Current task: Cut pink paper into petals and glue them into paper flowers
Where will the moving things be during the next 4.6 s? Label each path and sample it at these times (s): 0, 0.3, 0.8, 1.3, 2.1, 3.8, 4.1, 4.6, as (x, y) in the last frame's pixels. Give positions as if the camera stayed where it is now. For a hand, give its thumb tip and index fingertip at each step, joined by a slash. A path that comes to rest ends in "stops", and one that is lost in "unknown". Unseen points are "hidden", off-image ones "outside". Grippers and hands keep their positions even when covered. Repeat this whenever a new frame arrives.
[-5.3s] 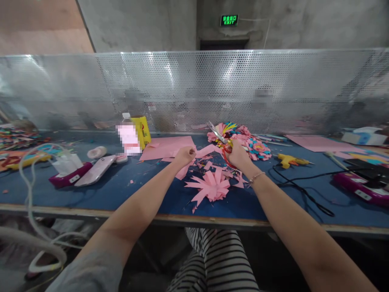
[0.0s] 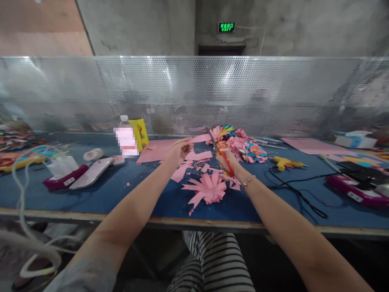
red and yellow scissors: (220, 154) (219, 154) (220, 154) (221, 153) (228, 169) stops
yellow glue gun: (286, 163) (286, 163) (286, 163) (286, 163) (286, 163) (283, 141) (283, 144) (268, 146)
pink paper strip: (201, 139) (201, 138) (201, 140) (202, 141) (198, 147) (191, 148) (193, 147) (194, 146)
left hand: (189, 143)/(191, 139) (189, 144)/(191, 140) (190, 145)/(192, 141) (190, 145)/(191, 141) (194, 146)/(187, 146) (190, 144)/(190, 142) (194, 146)/(191, 143) (196, 147)/(193, 146)
right hand: (217, 158)/(220, 160) (215, 159)/(220, 161) (215, 158)/(220, 162) (217, 155)/(221, 160) (238, 155)/(243, 159) (285, 140)/(278, 138) (280, 149)/(282, 144) (264, 142)/(267, 141)

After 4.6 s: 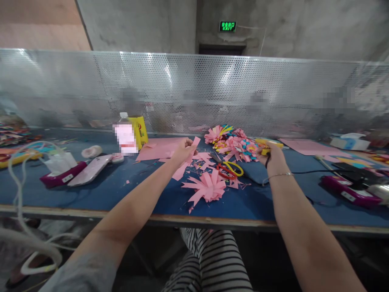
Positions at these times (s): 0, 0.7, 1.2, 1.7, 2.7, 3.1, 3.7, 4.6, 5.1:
yellow glue gun: (267, 146) (230, 144) (226, 148) (226, 148) (226, 149) (226, 148) (226, 149) (223, 156) (216, 166)
pink paper strip: (194, 145) (200, 152) (203, 154) (204, 153) (203, 153) (203, 153) (201, 151) (197, 148) (200, 147)
left hand: (196, 146)/(193, 145) (200, 154)/(197, 156) (201, 156)/(197, 158) (202, 156)/(197, 158) (202, 155)/(198, 158) (202, 154)/(197, 156) (202, 152)/(196, 156) (197, 149)/(195, 153) (201, 149)/(199, 149)
right hand: (263, 142)/(266, 142) (225, 153)/(225, 151) (223, 156)/(222, 151) (223, 156)/(222, 152) (223, 158)/(222, 153) (223, 158)/(222, 153) (223, 157)/(221, 153) (221, 163)/(223, 158) (215, 162)/(210, 156)

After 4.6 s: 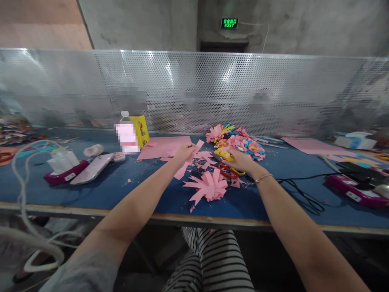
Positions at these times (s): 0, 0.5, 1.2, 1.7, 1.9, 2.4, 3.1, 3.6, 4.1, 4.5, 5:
yellow glue gun: (224, 155) (217, 165) stops
pink paper strip: (198, 147) (201, 146) (206, 147) (210, 150) (211, 151) stops
left hand: (198, 148)/(196, 151) (202, 148)/(200, 148) (206, 150)/(205, 150) (208, 154)/(209, 155) (207, 156)/(209, 157) (207, 156)/(207, 159) (213, 153)/(208, 153) stops
right hand: (223, 162)/(224, 157) (216, 161)/(211, 155) (211, 156)/(208, 157) (212, 153)/(213, 156) (213, 152)/(215, 156) (212, 152)/(217, 153) (213, 151)/(218, 154) (214, 149)/(217, 150) stops

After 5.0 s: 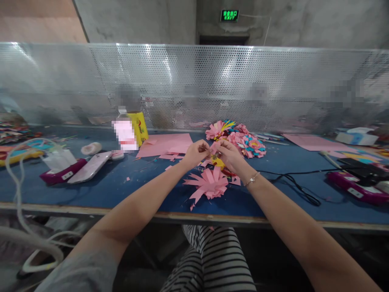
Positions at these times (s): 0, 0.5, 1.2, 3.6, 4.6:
yellow glue gun: (218, 163) (218, 163) (218, 163) (226, 145) (223, 148)
pink paper strip: (213, 149) (213, 149) (215, 147) (200, 144) (201, 139)
left hand: (215, 150)/(208, 150) (215, 150)/(208, 150) (213, 151)/(210, 152) (200, 147)/(198, 150) (201, 142)/(198, 145)
right hand: (216, 146)/(219, 147) (215, 146)/(219, 147) (217, 144)/(220, 146) (224, 151)/(225, 148) (222, 152)/(224, 152)

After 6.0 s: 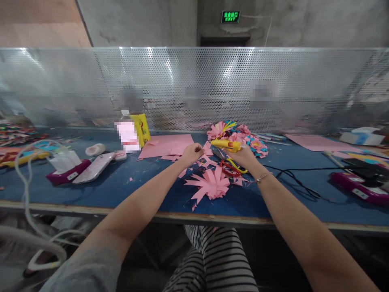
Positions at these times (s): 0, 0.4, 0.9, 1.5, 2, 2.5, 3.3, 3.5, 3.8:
yellow glue gun: (227, 145) (228, 145) (228, 145) (229, 145) (229, 145) (229, 145) (225, 152) (225, 154) (224, 165)

